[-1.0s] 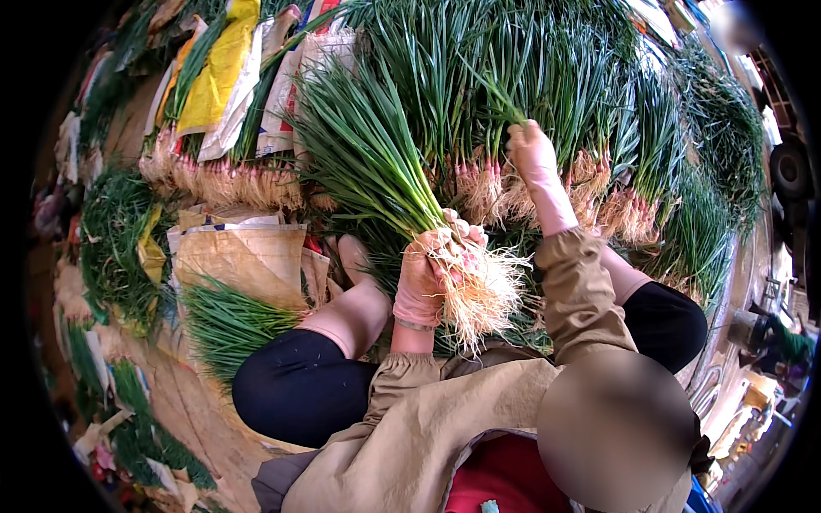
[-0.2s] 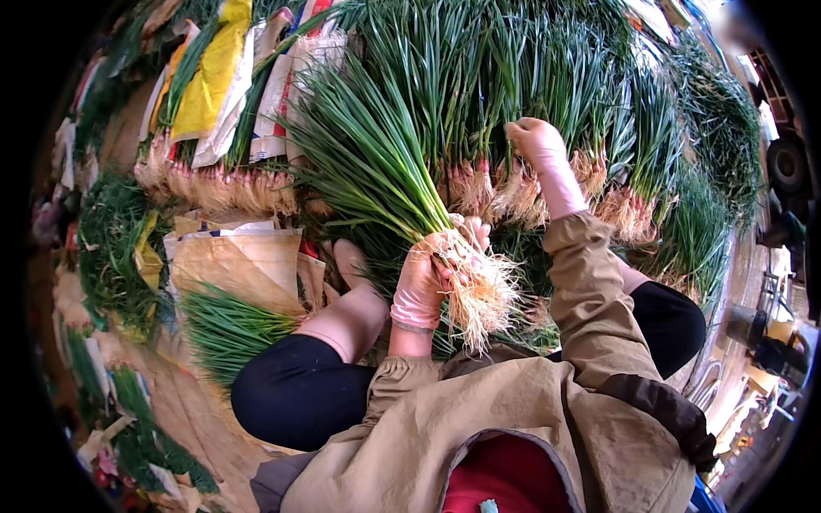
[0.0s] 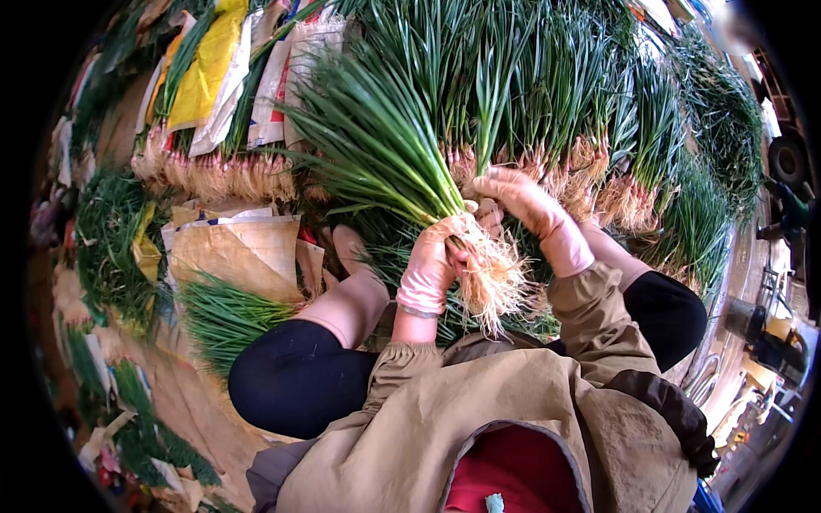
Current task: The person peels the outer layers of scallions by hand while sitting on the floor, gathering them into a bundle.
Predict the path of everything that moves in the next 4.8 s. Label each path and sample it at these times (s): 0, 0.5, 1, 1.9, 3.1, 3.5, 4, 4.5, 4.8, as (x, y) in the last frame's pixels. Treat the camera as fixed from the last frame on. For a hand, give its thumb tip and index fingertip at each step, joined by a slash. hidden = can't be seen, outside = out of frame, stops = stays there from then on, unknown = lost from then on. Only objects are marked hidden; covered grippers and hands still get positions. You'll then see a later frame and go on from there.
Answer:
large bundle of scallions: (417, 190) (416, 190) (419, 190) (385, 192) (423, 187) (407, 197) (419, 192) (420, 188) (424, 182)
single scallion with roots: (488, 135) (497, 142) (500, 149) (410, 130) hidden hidden hidden hidden hidden
single scallion with roots: hidden hidden hidden hidden (500, 130) (457, 145) (464, 165) (457, 152) hidden
left hand: (455, 219)/(473, 209) (448, 227)/(465, 215) (450, 224)/(468, 223) (427, 232)/(441, 204) (447, 227)/(463, 215) (453, 227)/(461, 236) (463, 226)/(479, 227) (461, 223)/(468, 228) (455, 214)/(469, 207)
right hand: (477, 181)/(469, 188) (493, 163)/(476, 165) (495, 163)/(477, 165) (476, 180)/(489, 190) (497, 159)/(483, 166) (456, 177)/(448, 179) (474, 216)/(468, 217) (456, 181)/(465, 178) (460, 159)/(450, 158)

